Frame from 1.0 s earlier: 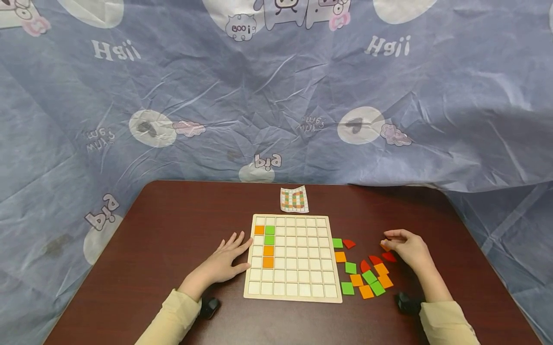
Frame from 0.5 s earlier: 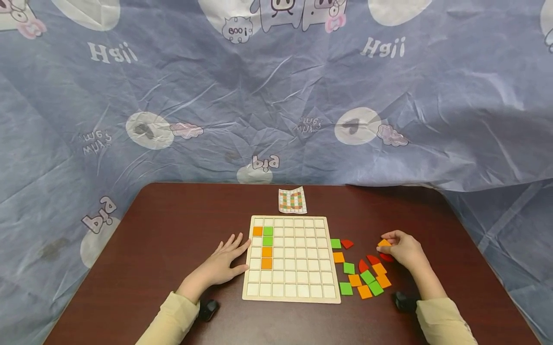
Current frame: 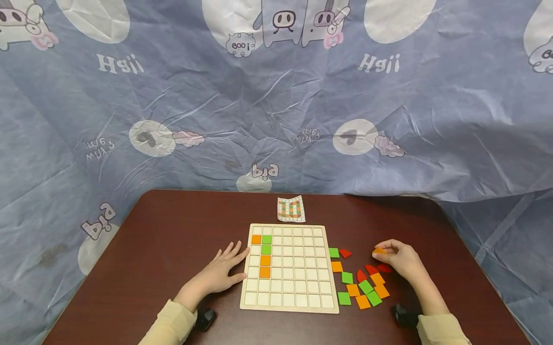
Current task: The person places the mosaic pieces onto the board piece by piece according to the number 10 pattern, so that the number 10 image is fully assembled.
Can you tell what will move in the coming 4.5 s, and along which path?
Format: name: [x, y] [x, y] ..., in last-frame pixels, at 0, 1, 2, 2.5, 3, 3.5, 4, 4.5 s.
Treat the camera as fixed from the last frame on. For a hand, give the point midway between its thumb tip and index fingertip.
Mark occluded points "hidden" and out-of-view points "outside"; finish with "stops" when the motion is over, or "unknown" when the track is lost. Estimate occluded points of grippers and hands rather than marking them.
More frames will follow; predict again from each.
orange square tile: [380, 251] [293, 259] [263, 283] stops
right hand: [381, 252] [296, 260] [270, 282] [271, 282] [300, 262] [361, 253] [383, 267] [384, 277]

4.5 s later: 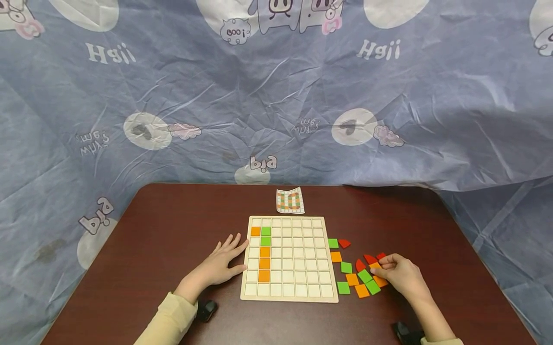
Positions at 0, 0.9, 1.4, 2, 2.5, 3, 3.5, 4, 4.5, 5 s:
orange square tile: [375, 267] [375, 267] [363, 253] [295, 254] [259, 268] [252, 274] stops
right hand: [383, 268] [382, 271] [368, 256] [304, 256] [267, 268] [259, 272] [260, 274] [273, 258] [320, 232] [338, 240]

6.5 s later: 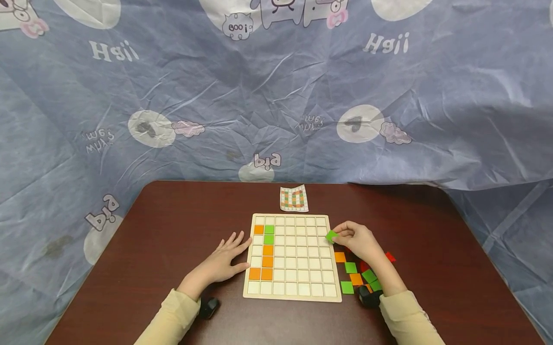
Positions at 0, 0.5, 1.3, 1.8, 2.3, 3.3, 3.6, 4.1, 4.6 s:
green square tile: [332, 236] [305, 245] [279, 270] [278, 274] stops
right hand: [339, 237] [312, 246] [286, 268] [284, 272] [285, 273] [321, 247] [339, 240] [352, 243] [353, 249]

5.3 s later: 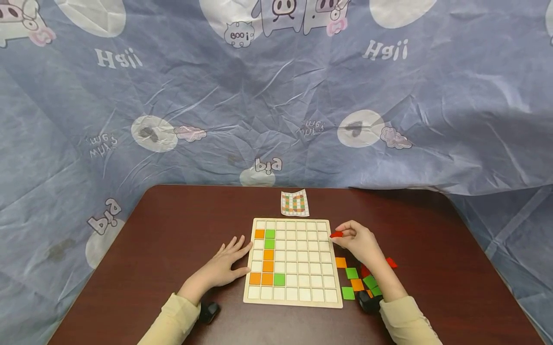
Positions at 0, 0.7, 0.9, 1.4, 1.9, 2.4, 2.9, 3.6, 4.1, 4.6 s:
red quarter-circle tile: [337, 234] [297, 230] [293, 233] stops
right hand: [341, 236] [304, 230] [300, 232] [298, 233] [297, 235] [315, 229] [336, 243] [344, 265] [346, 267] [344, 258]

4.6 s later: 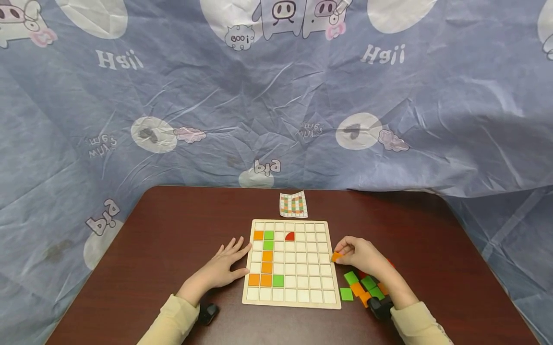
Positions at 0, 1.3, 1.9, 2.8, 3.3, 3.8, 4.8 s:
orange square tile: [336, 257] [292, 241] [290, 246] stops
right hand: [342, 259] [299, 240] [296, 244] [314, 236] [339, 248] [351, 278] [353, 282]

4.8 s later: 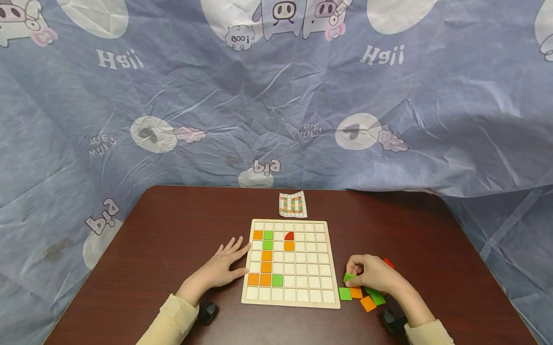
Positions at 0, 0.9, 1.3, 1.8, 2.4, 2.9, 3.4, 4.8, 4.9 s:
green square tile: [349, 278] [302, 252] [295, 252] [290, 252] stops
right hand: [352, 281] [311, 252] [303, 251] [299, 251] [297, 254] [297, 252] [323, 247] [349, 297] [350, 297]

